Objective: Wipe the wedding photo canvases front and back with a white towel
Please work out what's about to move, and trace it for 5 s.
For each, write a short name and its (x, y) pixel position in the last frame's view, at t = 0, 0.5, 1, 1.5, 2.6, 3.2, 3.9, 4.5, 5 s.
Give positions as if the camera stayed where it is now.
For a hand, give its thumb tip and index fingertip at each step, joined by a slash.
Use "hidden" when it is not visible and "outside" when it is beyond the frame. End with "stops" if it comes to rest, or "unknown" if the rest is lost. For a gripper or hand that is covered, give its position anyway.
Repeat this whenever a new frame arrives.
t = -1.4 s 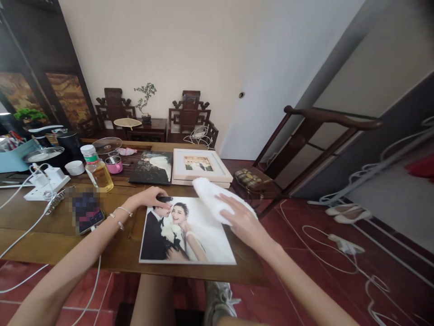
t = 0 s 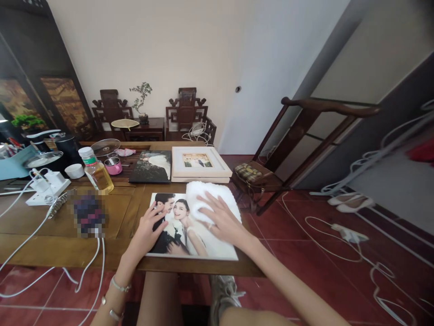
white folded towel: (212, 205) (216, 235) (206, 203) (210, 223) (207, 198) (200, 208) (207, 223) (197, 244) (196, 218)
left hand: (167, 222)/(170, 212) (166, 222)/(168, 208) (168, 225)/(167, 206) (168, 225)/(169, 208) (167, 224)/(165, 205) stops
right hand: (210, 221)/(198, 215) (223, 269)/(210, 269) (202, 218)/(193, 214) (214, 247)/(203, 246) (204, 213)/(194, 208) (198, 228)/(189, 225) (209, 250)/(200, 247) (208, 284)/(192, 279) (191, 240)/(179, 232)

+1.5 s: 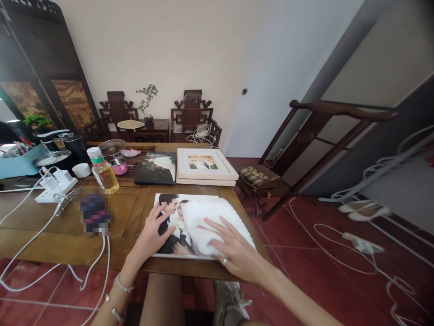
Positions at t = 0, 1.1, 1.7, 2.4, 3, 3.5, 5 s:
white folded towel: (216, 226) (213, 201) (205, 211) (212, 227) (202, 247) (201, 221) (199, 226)
left hand: (173, 227)/(174, 210) (171, 225)/(170, 206) (166, 223)/(168, 207) (164, 220)/(167, 206) (163, 220)/(166, 206) stops
right hand: (219, 251)/(208, 250) (209, 216)/(199, 210) (203, 231)/(193, 227) (214, 254)/(205, 251) (213, 290)/(197, 284) (196, 243)/(184, 234) (203, 259)/(195, 258)

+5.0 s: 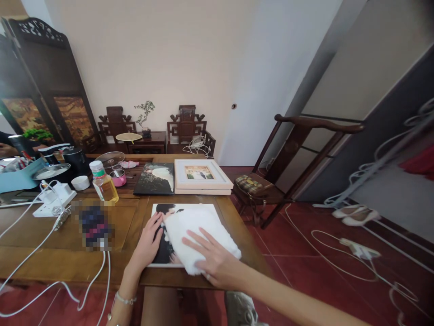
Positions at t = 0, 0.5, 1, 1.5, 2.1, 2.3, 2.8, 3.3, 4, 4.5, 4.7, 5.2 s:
white folded towel: (199, 235) (212, 212) (217, 241) (203, 233) (198, 214) (192, 239) (200, 215) (196, 231) (212, 213) (220, 237) (213, 216) (222, 250)
right hand: (205, 270)/(197, 269) (209, 227)/(201, 223) (229, 277)/(219, 275) (193, 263)/(189, 257) (185, 228)/(179, 224) (186, 275)/(177, 267) (189, 232)/(182, 227) (195, 256)/(193, 254) (198, 216)/(196, 216) (225, 265)/(221, 261) (208, 220)/(211, 227) (228, 285)/(225, 283)

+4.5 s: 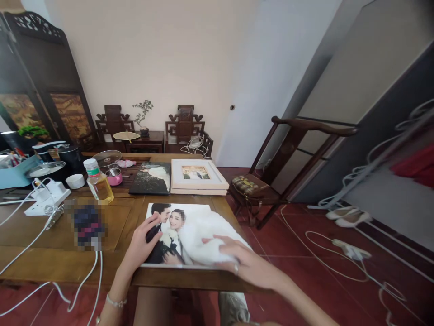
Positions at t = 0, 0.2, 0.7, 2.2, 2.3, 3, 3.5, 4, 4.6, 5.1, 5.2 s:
white folded towel: (214, 237) (208, 216) (215, 250) (203, 218) (206, 226) (207, 215) (207, 227) (200, 246) (193, 211) (202, 227) (200, 214)
right hand: (217, 266)/(214, 261) (203, 220)/(205, 227) (220, 286)/(217, 283) (194, 236)/(196, 237) (199, 251)/(200, 253) (196, 225)/(200, 230) (208, 249)/(208, 247) (200, 282)/(197, 281) (181, 226)/(176, 224) (193, 240)/(201, 242) (186, 222)/(191, 225)

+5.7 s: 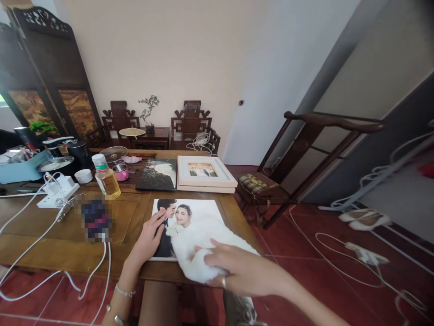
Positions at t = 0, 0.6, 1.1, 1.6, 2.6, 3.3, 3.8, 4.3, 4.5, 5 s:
white folded towel: (211, 249) (188, 231) (206, 215) (197, 206) (214, 205) (209, 212) (216, 227) (209, 213) (215, 240) (212, 205)
left hand: (164, 226)/(170, 214) (151, 216)/(158, 206) (166, 227)/(172, 216) stops
right hand: (211, 283)/(215, 287) (178, 261)/(176, 259) (197, 222)/(204, 229) (186, 210)/(188, 216) (205, 209)/(209, 216) (204, 219)/(206, 225) (236, 249)/(221, 252) (214, 235)/(196, 231) (239, 278)/(209, 275) (218, 221)/(203, 217)

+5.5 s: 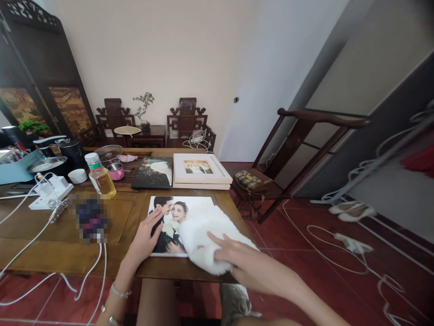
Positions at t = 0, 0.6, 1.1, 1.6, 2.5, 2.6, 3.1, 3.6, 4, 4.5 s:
white folded towel: (214, 236) (218, 241) (207, 205) (216, 221) (205, 205) (203, 202) (204, 240) (196, 213) (214, 214) (217, 230)
right hand: (244, 270)/(218, 273) (238, 271)/(216, 276) (212, 222)/(196, 216) (235, 246)/(214, 247) (214, 226)/(199, 224) (207, 219)/(193, 214) (236, 263)/(214, 274) (189, 235)/(178, 231) (217, 231)/(206, 231) (224, 258)/(213, 260)

